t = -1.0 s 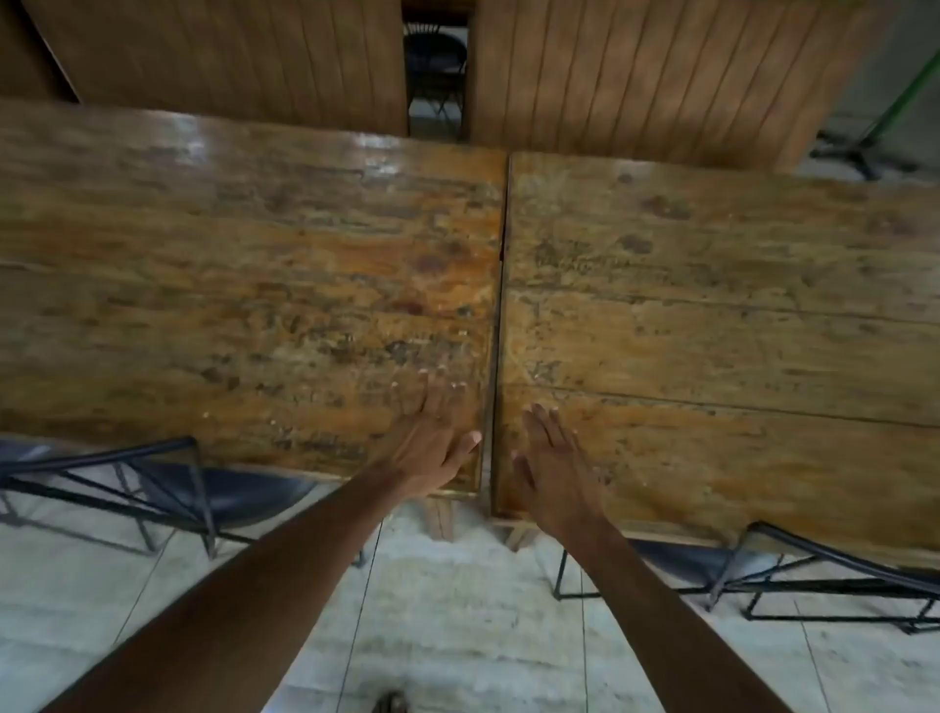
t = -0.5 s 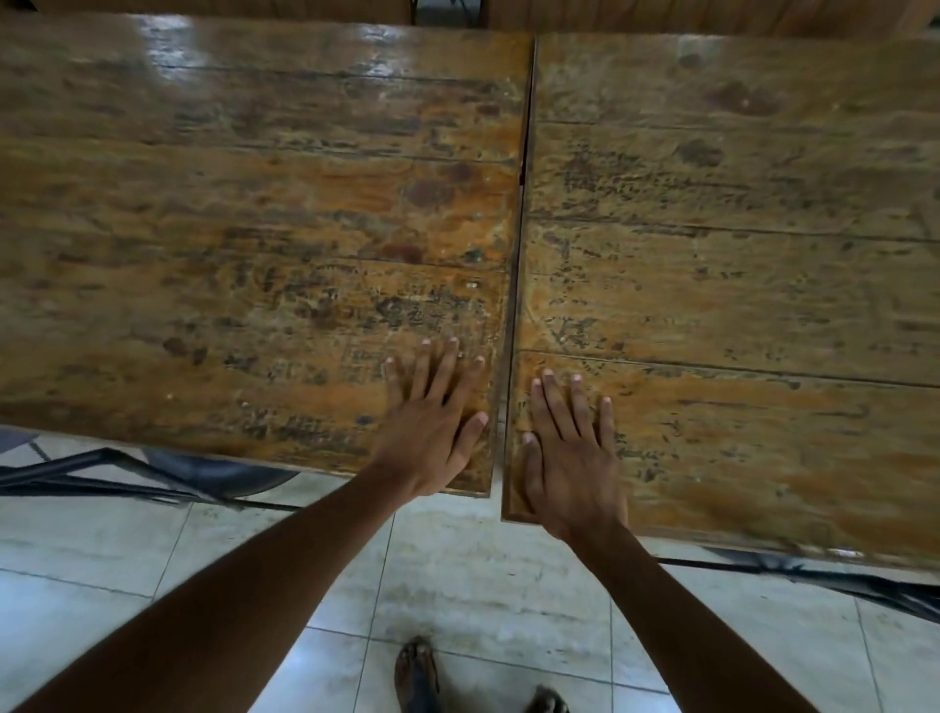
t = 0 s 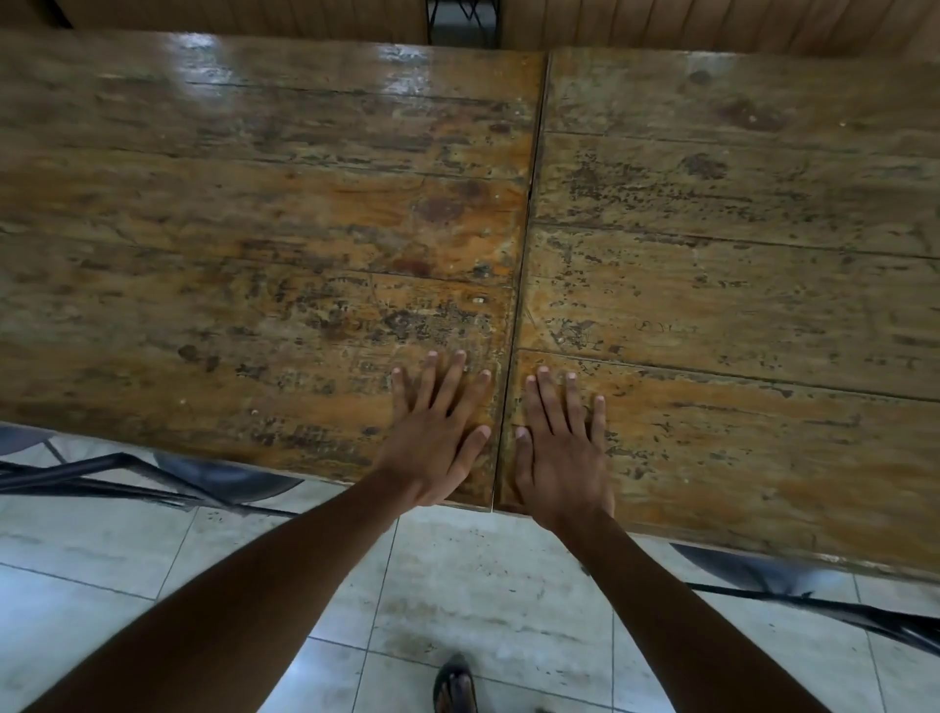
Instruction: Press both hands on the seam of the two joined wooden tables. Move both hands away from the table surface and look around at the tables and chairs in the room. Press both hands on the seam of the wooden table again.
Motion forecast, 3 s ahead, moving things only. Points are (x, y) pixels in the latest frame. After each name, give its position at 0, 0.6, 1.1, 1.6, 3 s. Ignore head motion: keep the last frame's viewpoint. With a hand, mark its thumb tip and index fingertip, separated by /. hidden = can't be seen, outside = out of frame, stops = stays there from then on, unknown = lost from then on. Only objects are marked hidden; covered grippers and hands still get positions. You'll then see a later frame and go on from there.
wooden plank table: (749, 294) (739, 364) hidden hidden hidden
left hand: (485, 425)/(483, 373) (114, 453)/(113, 358) outside outside outside
right hand: (524, 429)/(535, 381) (246, 478)/(259, 391) outside outside outside

